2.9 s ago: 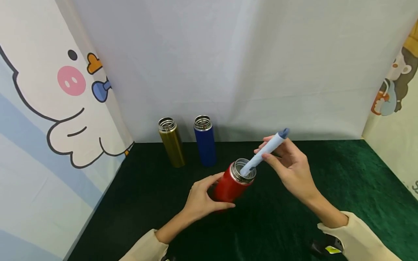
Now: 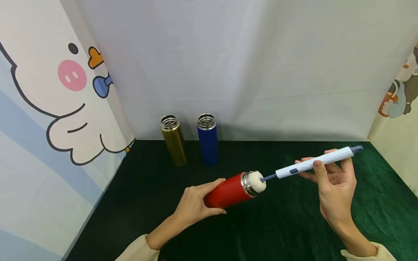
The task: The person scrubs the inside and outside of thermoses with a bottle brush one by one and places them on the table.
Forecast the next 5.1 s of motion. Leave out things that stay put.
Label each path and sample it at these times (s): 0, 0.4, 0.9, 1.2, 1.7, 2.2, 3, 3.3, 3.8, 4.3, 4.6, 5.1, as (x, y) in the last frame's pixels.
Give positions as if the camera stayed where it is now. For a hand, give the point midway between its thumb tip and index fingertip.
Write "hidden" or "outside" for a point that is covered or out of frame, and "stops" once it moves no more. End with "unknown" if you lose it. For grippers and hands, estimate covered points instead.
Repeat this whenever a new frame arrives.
red thermos: (230, 191) (231, 193) (226, 188) (223, 191) (220, 189) (218, 190) stops
light blue bottle brush with white sponge head: (287, 172) (261, 183) (263, 172) (258, 177) (244, 179) (252, 172) (242, 175) (257, 166) (269, 159) (254, 170) (240, 179) (254, 166)
left hand: (223, 191) (223, 191) (220, 189) (216, 191) (214, 191) (212, 192) stops
right hand: (309, 155) (263, 174) (286, 153) (278, 160) (249, 167) (270, 149) (254, 155) (277, 141) (291, 134) (269, 149) (242, 170) (274, 141)

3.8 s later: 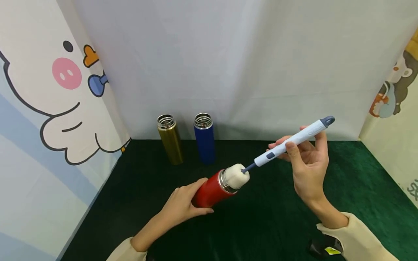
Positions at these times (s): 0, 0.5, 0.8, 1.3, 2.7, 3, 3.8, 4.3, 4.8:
light blue bottle brush with white sponge head: (265, 158) (251, 169) (237, 178) (251, 165) (254, 165) (268, 157) (255, 166) (241, 178) (249, 168)
right hand: (286, 134) (265, 149) (239, 169) (270, 141) (280, 139) (297, 131) (275, 144) (246, 166) (264, 150)

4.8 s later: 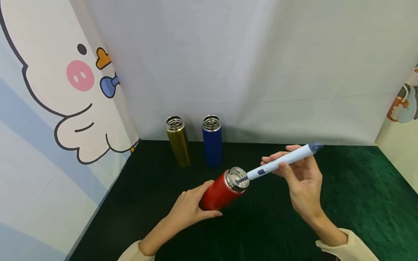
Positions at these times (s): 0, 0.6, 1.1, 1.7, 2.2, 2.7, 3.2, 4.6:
red thermos: (222, 191) (227, 195) (226, 194) (228, 194) (228, 195) (229, 194) (232, 192) (233, 193)
light blue bottle brush with white sponge head: (258, 173) (278, 169) (264, 174) (260, 177) (292, 162) (325, 157) (317, 172) (315, 178)
right hand: (273, 155) (299, 147) (279, 154) (271, 157) (316, 137) (353, 134) (338, 149) (337, 155)

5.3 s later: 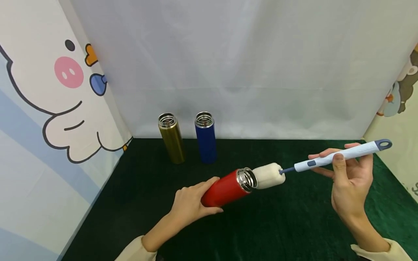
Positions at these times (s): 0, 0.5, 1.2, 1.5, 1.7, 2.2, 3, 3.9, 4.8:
red thermos: (226, 189) (226, 189) (228, 190) (224, 181) (223, 181) (232, 191) (223, 179) (229, 187) (228, 183)
light blue bottle brush with white sponge head: (306, 165) (301, 168) (307, 159) (313, 165) (316, 165) (289, 154) (278, 181) (270, 167) (272, 174)
left hand: (218, 189) (218, 189) (218, 190) (216, 185) (218, 183) (227, 182) (219, 173) (222, 177) (219, 175)
right hand: (330, 147) (326, 149) (331, 148) (336, 151) (339, 150) (305, 146) (289, 163) (287, 163) (285, 165)

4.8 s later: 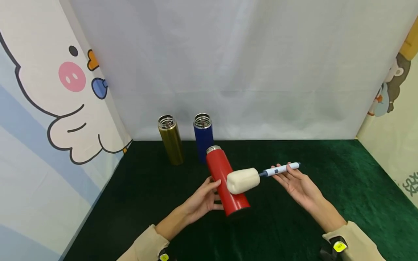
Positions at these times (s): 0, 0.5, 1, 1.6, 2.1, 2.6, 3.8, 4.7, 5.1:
red thermos: (226, 181) (231, 192) (223, 182) (229, 191) (224, 185) (230, 187) (229, 191) (225, 189) (232, 194)
light blue bottle brush with white sponge head: (268, 173) (264, 158) (274, 186) (261, 159) (267, 180) (266, 171) (262, 164) (271, 182) (263, 162)
left hand: (218, 174) (222, 181) (216, 174) (223, 181) (217, 176) (221, 178) (223, 180) (220, 178) (225, 183)
right hand: (281, 163) (278, 156) (281, 167) (273, 157) (276, 167) (275, 161) (272, 159) (276, 168) (271, 160)

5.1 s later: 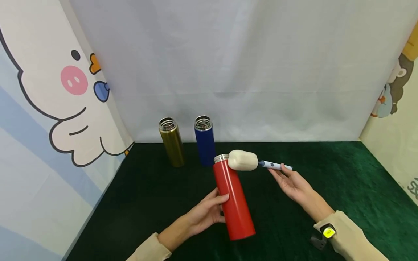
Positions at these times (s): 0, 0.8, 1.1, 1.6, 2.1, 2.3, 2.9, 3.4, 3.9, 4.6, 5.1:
red thermos: (233, 196) (229, 193) (231, 194) (224, 189) (232, 197) (231, 195) (227, 188) (236, 193) (224, 185) (230, 195) (223, 186)
light blue bottle brush with white sponge head: (265, 164) (268, 178) (264, 166) (272, 186) (263, 164) (263, 170) (277, 181) (262, 158) (277, 179) (258, 158) (268, 182)
left hand: (226, 185) (221, 181) (221, 182) (215, 179) (225, 187) (223, 185) (219, 180) (226, 183) (218, 176) (221, 182) (215, 178)
right hand: (272, 162) (274, 167) (275, 164) (275, 171) (272, 163) (273, 167) (282, 167) (273, 157) (281, 164) (268, 157) (271, 165)

